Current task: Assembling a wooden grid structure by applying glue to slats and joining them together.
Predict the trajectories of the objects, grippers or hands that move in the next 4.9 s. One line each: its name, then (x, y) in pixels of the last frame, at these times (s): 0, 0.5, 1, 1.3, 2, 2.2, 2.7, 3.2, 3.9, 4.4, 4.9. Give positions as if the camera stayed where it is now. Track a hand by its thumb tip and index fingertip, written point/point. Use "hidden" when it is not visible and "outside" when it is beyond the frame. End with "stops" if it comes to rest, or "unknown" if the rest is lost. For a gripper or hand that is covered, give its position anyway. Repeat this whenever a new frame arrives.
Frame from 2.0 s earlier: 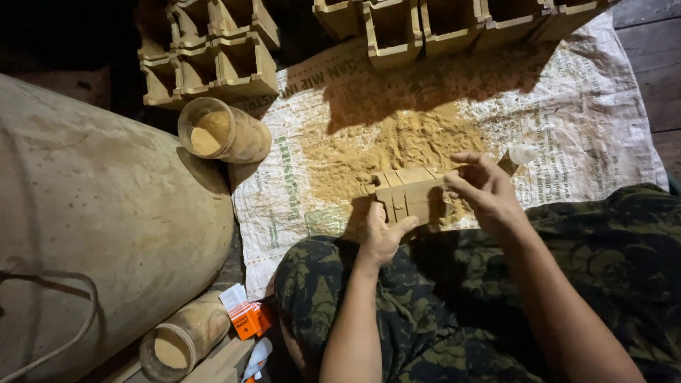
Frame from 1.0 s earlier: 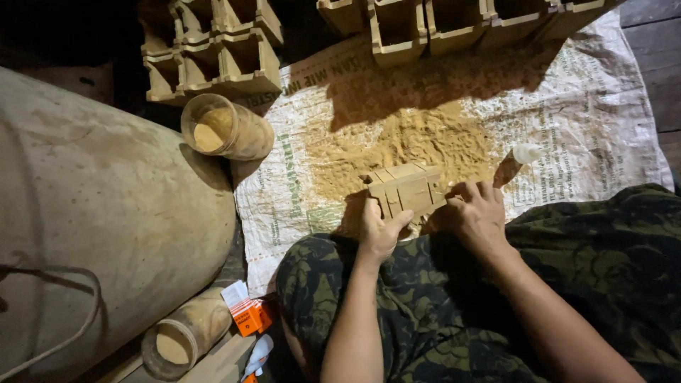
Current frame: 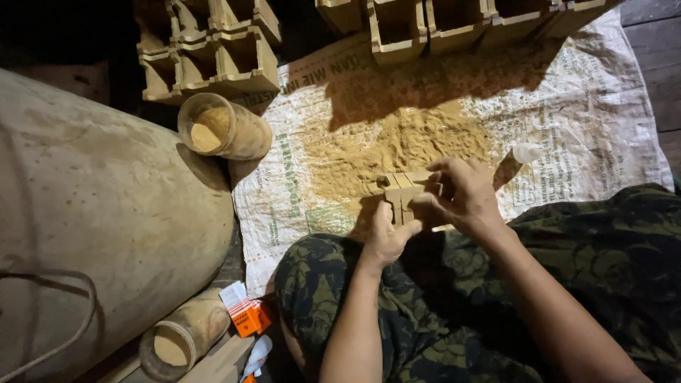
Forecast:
small slotted wooden box: (415, 199) (406, 193) (389, 188) (387, 186) (390, 186) (398, 189) (413, 200) (415, 201) (418, 199) (415, 197) (412, 198)
left hand: (414, 227)/(400, 204) (412, 214)/(395, 200) (397, 208)/(375, 185) (393, 207)/(369, 187) (392, 208)/(372, 192) (402, 211)/(384, 192) (410, 232)/(407, 218) (407, 236)/(407, 219) (414, 226)/(400, 215) (410, 220)/(396, 203) (413, 224)/(402, 199)
right hand: (426, 193)/(433, 169) (456, 175)/(460, 174) (448, 189)/(452, 191) (468, 193)/(450, 187) (435, 208)/(437, 207) (445, 210)/(449, 206) (424, 197)/(423, 193) (423, 179)/(431, 177) (455, 160)/(454, 159) (448, 187)/(450, 196) (411, 205)/(414, 181)

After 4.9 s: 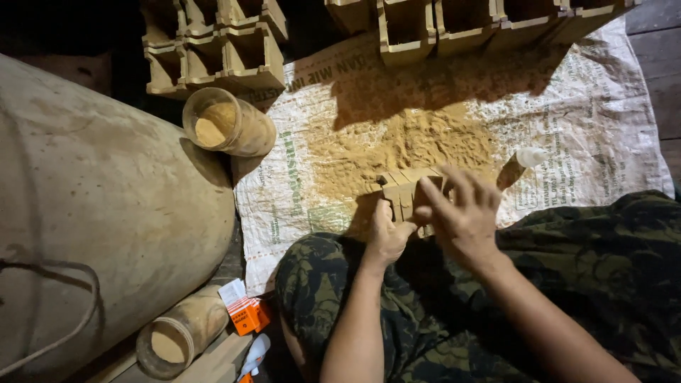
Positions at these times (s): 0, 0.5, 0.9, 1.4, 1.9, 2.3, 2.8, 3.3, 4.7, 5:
small slotted wooden box: (415, 198) (411, 195) (389, 184) (408, 189) (415, 197) (416, 196) (416, 196) (414, 191) (427, 231) (429, 226)
small white glue bottle: (529, 157) (529, 157) (529, 157) (529, 157) (529, 157) (529, 157) (529, 157) (529, 157) (438, 246) (430, 251)
left hand: (415, 224)/(405, 198) (416, 216)/(398, 194) (398, 203)/(375, 185) (409, 218)/(390, 199) (420, 219)/(403, 194) (423, 216)/(404, 189) (413, 219)/(404, 191) (417, 211)/(395, 209) (366, 237)/(406, 251) (375, 232)/(409, 202)
right hand: (416, 204)/(420, 179) (427, 210)/(427, 202) (440, 214)/(441, 200) (453, 178)/(458, 184) (418, 201)/(416, 186) (420, 208)/(422, 186) (415, 221)/(413, 202) (528, 162)/(544, 162) (447, 247)/(443, 236) (439, 245)/(436, 239)

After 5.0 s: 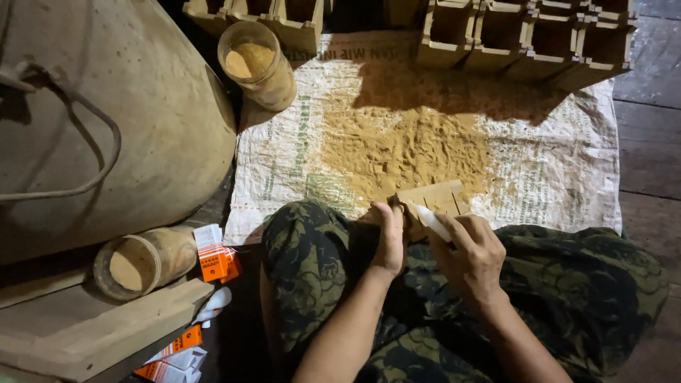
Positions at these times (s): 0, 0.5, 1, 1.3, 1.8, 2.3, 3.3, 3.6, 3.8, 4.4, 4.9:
small white glue bottle: (432, 222) (427, 220) (424, 219) (423, 220) (422, 221) (424, 221) (442, 219) (446, 218) (449, 217) (459, 215) (467, 214)
left hand: (382, 198)/(415, 183) (379, 185)/(404, 183) (376, 184)/(404, 185) (376, 186)/(404, 186) (377, 189)/(406, 188) (378, 190)/(407, 187) (379, 197)/(408, 222) (381, 190)/(415, 215) (380, 191)/(417, 211) (381, 202)/(422, 199) (380, 190)/(417, 210)
right hand: (437, 224)/(437, 216) (428, 222)/(431, 215) (428, 221)/(428, 215) (426, 223)/(425, 213) (421, 224)/(424, 215) (423, 220)/(424, 214) (445, 223)/(443, 215) (447, 219)/(446, 213) (447, 220)/(450, 212) (459, 216)/(460, 212) (469, 216)/(467, 210)

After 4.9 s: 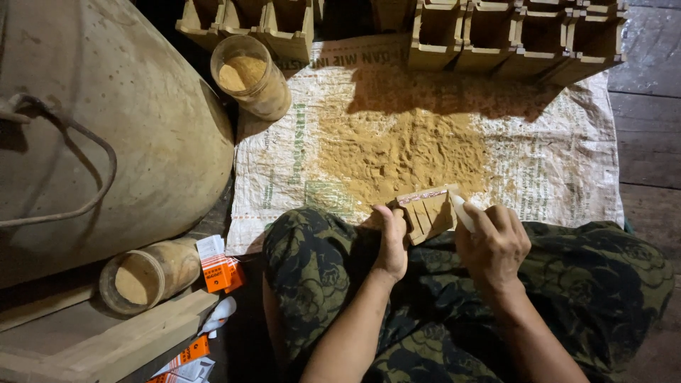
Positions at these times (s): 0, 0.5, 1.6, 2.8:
small slotted wooden box: (428, 212) (429, 212) (366, 163) (416, 201)
small white glue bottle: (464, 214) (476, 213) (509, 181) (512, 177)
left hand: (374, 194)/(413, 212) (379, 205)/(418, 196) (347, 176)/(338, 164) (345, 186)/(357, 216)
right hand: (467, 215)/(465, 209) (477, 216)/(476, 208) (507, 186)/(515, 181) (457, 190)/(447, 209)

